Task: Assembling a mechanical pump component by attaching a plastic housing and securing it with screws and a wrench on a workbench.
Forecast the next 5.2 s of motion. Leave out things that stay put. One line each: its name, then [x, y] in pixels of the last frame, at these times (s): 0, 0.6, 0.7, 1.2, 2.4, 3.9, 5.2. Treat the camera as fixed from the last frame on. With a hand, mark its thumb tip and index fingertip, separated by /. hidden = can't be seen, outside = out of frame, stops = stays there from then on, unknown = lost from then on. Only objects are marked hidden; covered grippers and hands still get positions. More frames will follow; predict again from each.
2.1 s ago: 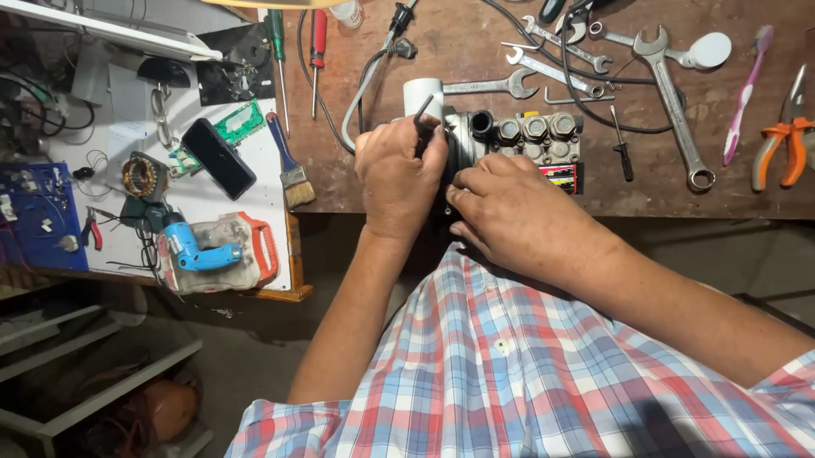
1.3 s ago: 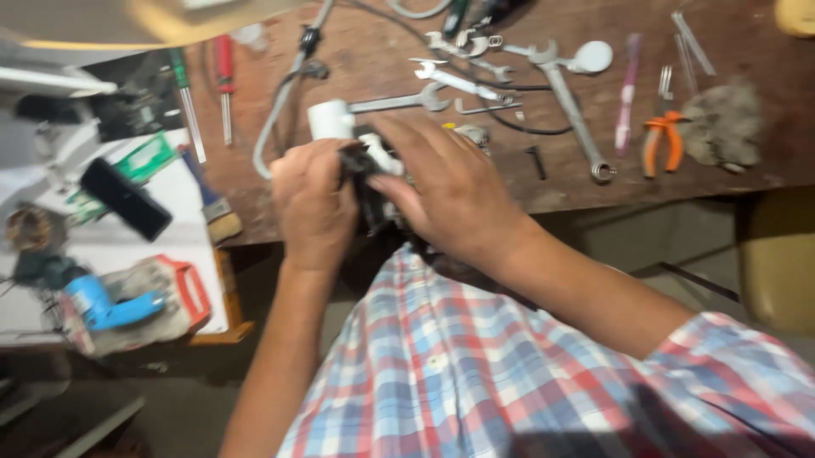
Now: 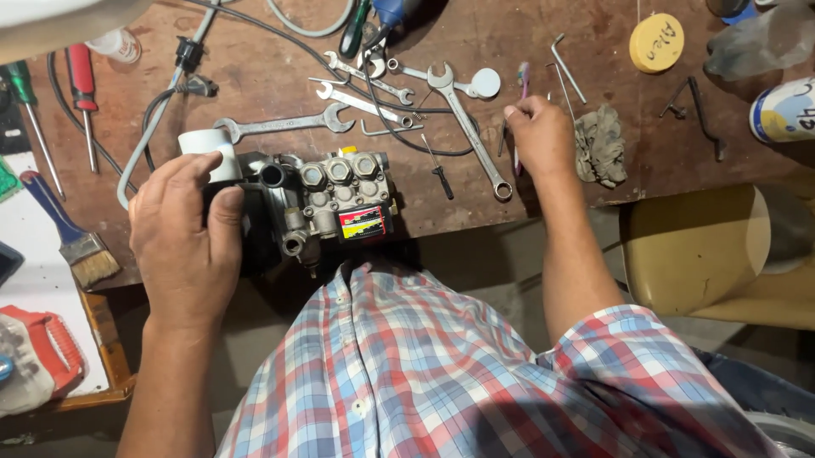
pump assembly with black plastic housing: [274, 210] [274, 213] [270, 213] [259, 213] [232, 236] [276, 210] [252, 223]
long dark hex key: [503, 137] [522, 114] stops
left hand: [231, 187]/[218, 159] [238, 263]/[216, 248] [240, 265]/[218, 249] [244, 267]/[221, 248] [215, 262]/[226, 248] [247, 177]/[231, 155] [263, 218]/[233, 210]
right hand: [510, 110]/[512, 116] [439, 135]/[439, 129] [403, 123]/[402, 113] [350, 78]/[354, 68] [283, 146]/[287, 146] [211, 134]/[258, 141] [241, 143]/[298, 150]

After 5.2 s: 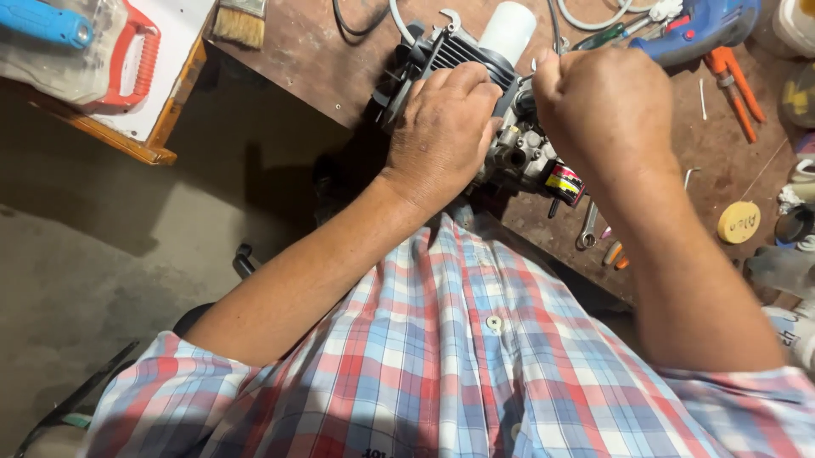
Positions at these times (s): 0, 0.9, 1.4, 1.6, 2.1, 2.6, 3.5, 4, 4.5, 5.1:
pump assembly with black plastic housing: [490, 121] [492, 123] [491, 123] [493, 122] [493, 123] [499, 121] [487, 100] [468, 86] [464, 78] [486, 114]
small steel hex key: [526, 78] [544, 72] [529, 77] [538, 70] [536, 82] [540, 73] [501, 159] [491, 160] [508, 171] [486, 155]
left hand: [497, 124]/[495, 99] [502, 126]/[496, 98] [495, 126]/[491, 100] [491, 133]/[492, 101] [459, 149]/[433, 93] [454, 145]/[441, 89] [416, 122]/[417, 113] [375, 118]/[372, 112] [375, 104]/[372, 93] [455, 136]/[454, 145]
right hand: [550, 58]/[569, 98] [560, 31]/[560, 75] [549, 56]/[574, 115] [558, 87]/[540, 35] [545, 92]/[536, 77] [544, 71]/[533, 67] [521, 155]/[524, 154] [503, 156]/[509, 175] [473, 186]/[498, 192] [506, 155]/[508, 173]

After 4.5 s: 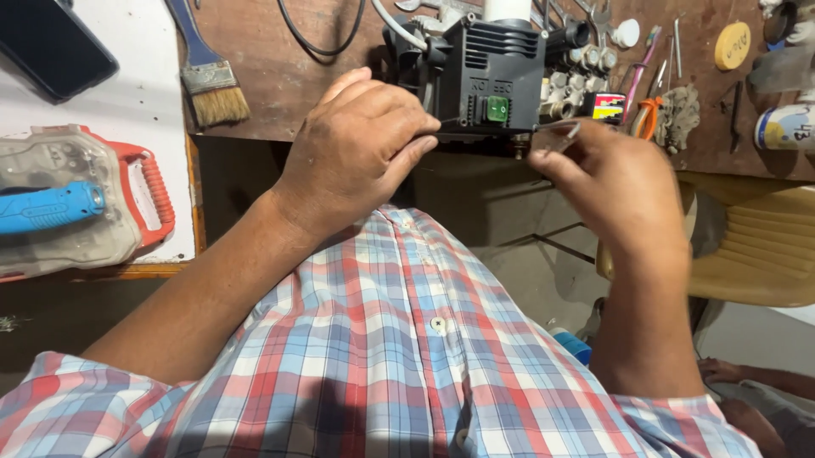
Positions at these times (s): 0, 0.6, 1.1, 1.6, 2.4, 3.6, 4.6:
pump assembly with black plastic housing: [522, 76] [516, 82] [526, 80] [529, 60] [494, 75] [508, 76] [503, 72]
small steel hex key: [558, 126] [541, 126] [546, 121] hidden hidden hidden hidden
left hand: [437, 136]/[432, 129] [493, 116]/[497, 125] [505, 145]/[527, 62] [474, 129]/[455, 28] [454, 132]/outside [487, 108]/[491, 58] [495, 105]/[490, 39]
right hand: [533, 156]/[550, 147] [562, 117]/[571, 133] [562, 132]/[563, 117] [522, 173]/[519, 158] [462, 190]/[463, 154] [511, 65]/[507, 70] [509, 94]/[517, 77]

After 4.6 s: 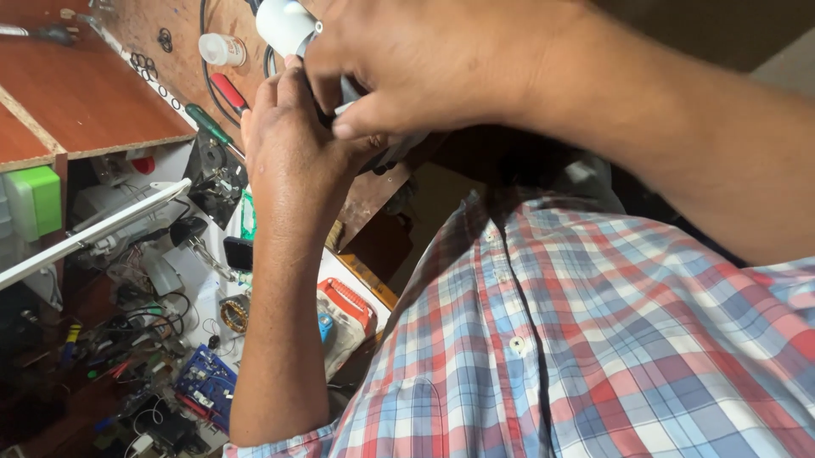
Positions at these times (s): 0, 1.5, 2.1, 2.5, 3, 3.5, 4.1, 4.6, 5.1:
pump assembly with black plastic housing: [357, 89] [364, 73] [370, 79] [370, 78] [374, 74] [347, 60] [341, 41] [342, 39] [354, 46]
left hand: [378, 122]/[321, 88] [410, 112]/[310, 50] [413, 129]/[314, 61] [407, 119]/[307, 51] [426, 116]/[297, 49] [341, 72]/[307, 41] [379, 83]/[387, 100] [375, 103]/[386, 118] [406, 76]/[321, 60]
right hand: [340, 140]/[340, 111] [361, 114]/[395, 118] [344, 83]/[381, 84] [331, 129]/[381, 113] [272, 75]/[306, 87] outside [263, 106]/[317, 97] [310, 152]/[356, 115] unknown

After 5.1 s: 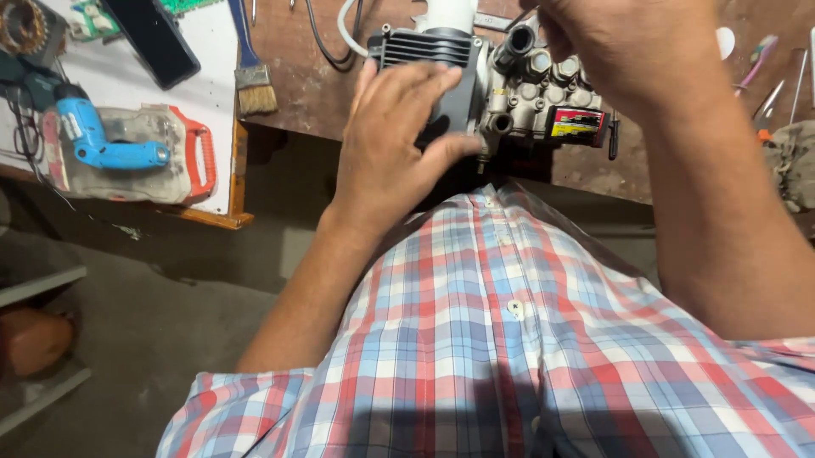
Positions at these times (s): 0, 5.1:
left hand: [480, 142]/[459, 73] [462, 36]/[446, 23]

